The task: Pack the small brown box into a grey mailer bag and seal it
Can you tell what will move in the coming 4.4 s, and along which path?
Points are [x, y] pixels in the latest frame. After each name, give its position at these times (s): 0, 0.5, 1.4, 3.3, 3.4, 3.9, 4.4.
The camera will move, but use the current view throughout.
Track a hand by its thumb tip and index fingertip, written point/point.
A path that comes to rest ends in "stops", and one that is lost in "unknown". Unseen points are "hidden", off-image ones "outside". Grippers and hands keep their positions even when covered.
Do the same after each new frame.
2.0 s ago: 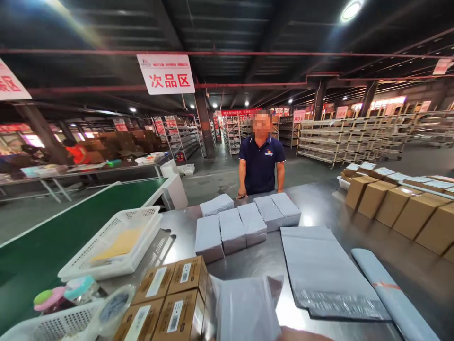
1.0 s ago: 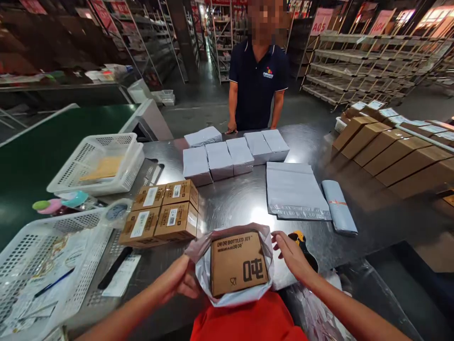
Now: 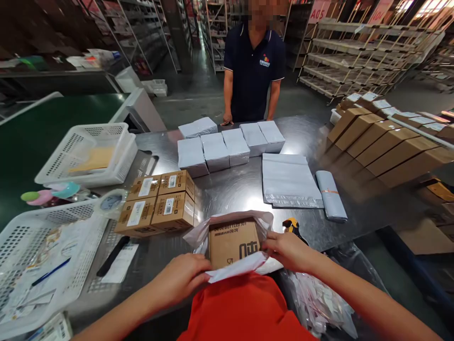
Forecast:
small brown printed cardboard box: [234, 243] [233, 244] [231, 234] stops
grey plastic mailer bag: [233, 249] [230, 248] [228, 246] [224, 238] [223, 236] [227, 238] [229, 244]
left hand: [207, 273]/[207, 280] [209, 264]/[207, 273] [201, 276]/[219, 265] unknown
right hand: [271, 254]/[264, 253] [257, 263]/[261, 265] [254, 245]/[251, 247] [254, 244]/[248, 243] [248, 257]/[240, 249] [249, 258]/[242, 241] [206, 264]/[200, 257]

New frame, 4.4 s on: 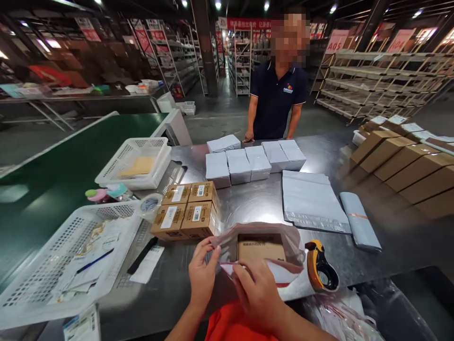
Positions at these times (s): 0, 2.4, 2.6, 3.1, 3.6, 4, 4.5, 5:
small brown printed cardboard box: [260, 249] [261, 249] [251, 247] [246, 250] hidden hidden hidden hidden
grey plastic mailer bag: [259, 260] [254, 256] [244, 250] [253, 256] [258, 256] [261, 254] [258, 254] [255, 254]
left hand: [218, 246]/[217, 249] [265, 305]/[274, 297] [267, 298]/[274, 287] [264, 287]/[272, 276] unknown
right hand: [239, 276]/[233, 268] [332, 240]/[332, 230] [266, 225]/[270, 202] [259, 250]/[259, 252] [255, 269]/[256, 268] [254, 271]/[254, 267] stops

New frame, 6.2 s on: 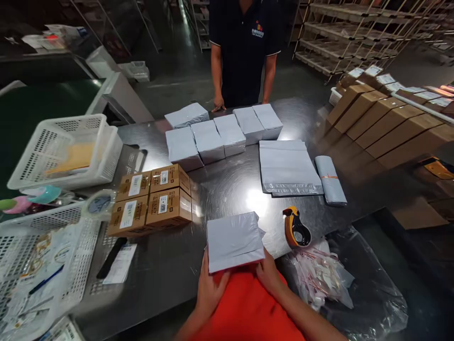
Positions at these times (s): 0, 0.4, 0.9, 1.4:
grey plastic mailer bag: [235, 242] [235, 241] [228, 216] [230, 230]
right hand: [260, 258]/[256, 235] [262, 253]/[264, 224] [237, 192]/[236, 186] [292, 244]/[292, 233]

